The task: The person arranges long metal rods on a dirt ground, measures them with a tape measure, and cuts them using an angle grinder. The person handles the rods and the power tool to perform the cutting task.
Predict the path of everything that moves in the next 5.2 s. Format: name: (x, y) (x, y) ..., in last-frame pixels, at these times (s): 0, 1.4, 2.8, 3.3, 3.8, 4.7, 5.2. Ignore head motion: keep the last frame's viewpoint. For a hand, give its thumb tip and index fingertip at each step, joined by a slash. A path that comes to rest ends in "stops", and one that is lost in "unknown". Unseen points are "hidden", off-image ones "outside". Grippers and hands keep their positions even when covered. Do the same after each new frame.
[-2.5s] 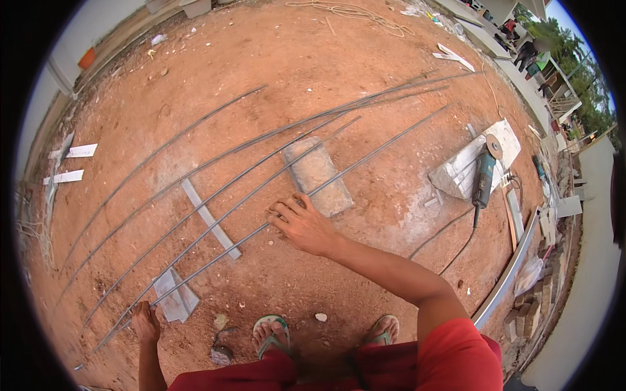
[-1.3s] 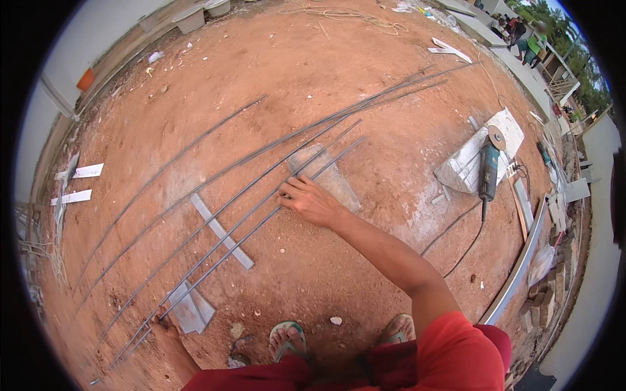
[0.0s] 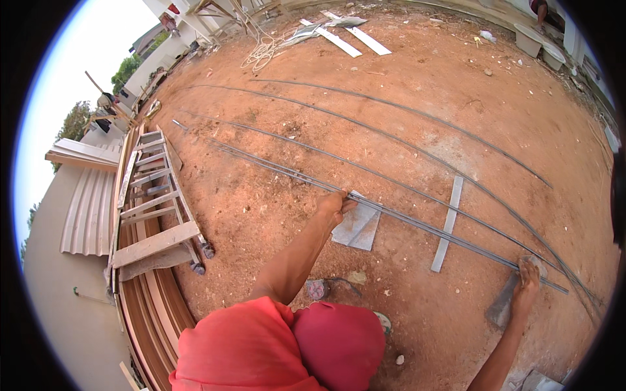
short steel rod: (372, 205) (353, 190) (393, 195) (425, 157) (461, 163) (485, 112) (455, 110)
short steel rod: (364, 200) (333, 183) (386, 188) (421, 149) (463, 155) (486, 108) (456, 104)
short steel rod: (421, 113) (421, 113) (421, 113) (421, 113) (421, 113) (421, 113) (429, 127)
left hand: (345, 189)/(347, 192) (366, 189)/(368, 191) (351, 163)/(357, 165) (393, 117)/(399, 122) (417, 220)/(418, 210) (424, 234)/(421, 216) (427, 235)/(422, 216)
right hand: (525, 277)/(524, 262) (531, 270)/(529, 269) (529, 286)/(532, 283) (522, 303)/(528, 309) (538, 274)/(543, 276) (573, 184)/(573, 184) (547, 188)/(555, 181)

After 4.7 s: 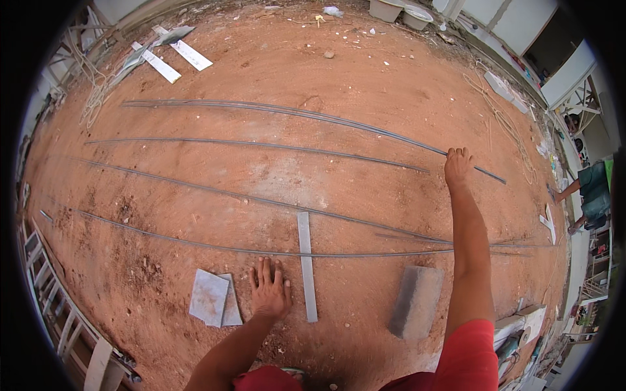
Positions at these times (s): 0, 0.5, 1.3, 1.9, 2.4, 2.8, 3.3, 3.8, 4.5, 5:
short steel rod: (318, 117) (292, 122) stops
short steel rod: (318, 114) (293, 116) stops
short steel rod: (264, 145) (255, 145) (270, 146) (276, 140) (270, 145) (270, 146) (264, 152) (303, 136) (332, 135) (327, 134)
right hand: (451, 156)/(452, 155) (418, 167)/(427, 155) (447, 192)/(446, 188) (456, 194)/(455, 188) (451, 201)/(459, 207) (441, 195)/(443, 190) (434, 202)/(436, 204) (436, 179)/(437, 174) (431, 166)/(431, 162) (428, 170)/(429, 161)

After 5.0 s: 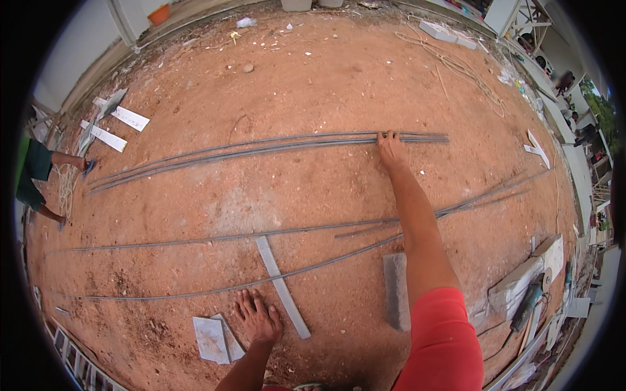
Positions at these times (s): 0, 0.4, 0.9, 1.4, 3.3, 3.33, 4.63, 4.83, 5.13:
short steel rod: (257, 152) (254, 152) (221, 156) (224, 153) (248, 128) stops
right hand: (384, 144)/(383, 134) (383, 141)/(382, 131) (392, 146)/(391, 131) (396, 144)/(392, 133) (361, 364)/(337, 365) (361, 378)/(342, 378) outside/(374, 388) outside/(375, 386) (375, 389)/(368, 380)

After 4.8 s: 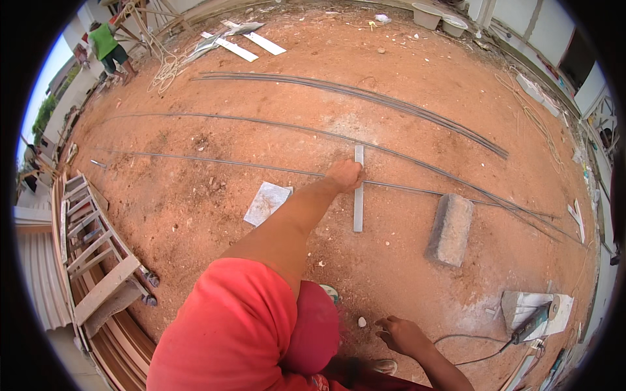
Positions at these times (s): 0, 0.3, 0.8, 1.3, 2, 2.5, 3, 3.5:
short steel rod: (502, 204) (502, 204) (503, 205) (519, 212) (487, 205) (439, 193) (423, 187) (409, 174)
long steel rod: (331, 134) (331, 134) (331, 134) (353, 144) (361, 142) (327, 134) (366, 147) (366, 147)
left hand: (366, 173)/(355, 177) (367, 164)/(364, 159) (419, 172)/(420, 164) (434, 180)/(435, 175) (362, 164)/(363, 163) (274, 133)/(271, 130) (389, 181)/(394, 175) (385, 171)/(371, 167)
right hand: (382, 336)/(381, 325) (378, 330)/(376, 319) (383, 328)/(380, 321) (382, 325)/(378, 323) (382, 317)/(383, 315) (378, 319)/(379, 316) (375, 322)/(374, 316) (419, 298)/(424, 287)

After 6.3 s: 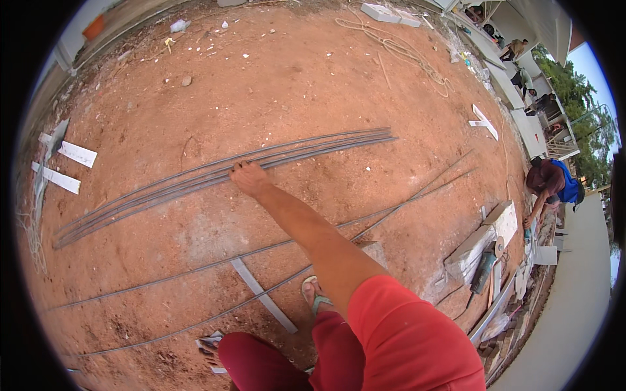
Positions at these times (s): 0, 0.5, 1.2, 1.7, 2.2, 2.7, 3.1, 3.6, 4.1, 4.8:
short steel rod: (217, 183) (184, 192) (209, 185) (210, 184) stops
long steel rod: (235, 258) (235, 258) (235, 258) (235, 258) (235, 258) (239, 256) (239, 258) (232, 219) (261, 219) (261, 219)
right hand: (238, 178)/(238, 174) (248, 173)/(244, 168) (236, 178)/(235, 172) (231, 176)/(231, 171) (233, 193)/(231, 187) (279, 248)/(276, 236) (291, 252)/(288, 239) (289, 200)/(288, 195) (281, 228)/(278, 219) (279, 280)/(278, 277)

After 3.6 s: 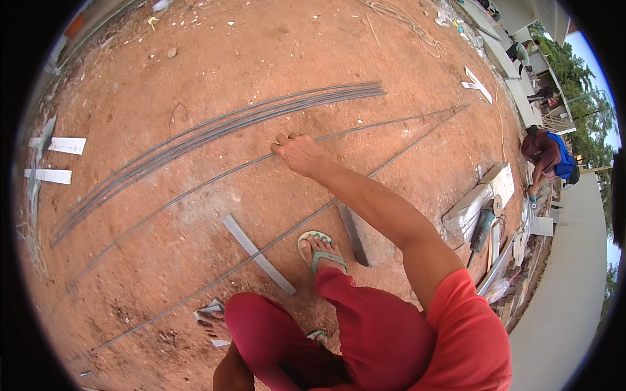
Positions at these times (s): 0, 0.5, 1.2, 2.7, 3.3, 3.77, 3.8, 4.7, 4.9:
long steel rod: (225, 174) (255, 172) stops
long steel rod: (259, 252) (259, 252) (265, 246) (277, 270) (269, 246) stops
tape measure: hidden hidden hidden (265, 363) (265, 363) (277, 359) (282, 355) (335, 298) (329, 304)
right hand: (283, 154)/(281, 150) (276, 185)/(272, 175) (276, 240)/(275, 237) (304, 270)/(291, 264) (335, 312)/(329, 310) (333, 322)/(328, 316) (331, 322)/(324, 315) (349, 291)/(348, 282) (379, 251)/(377, 247)

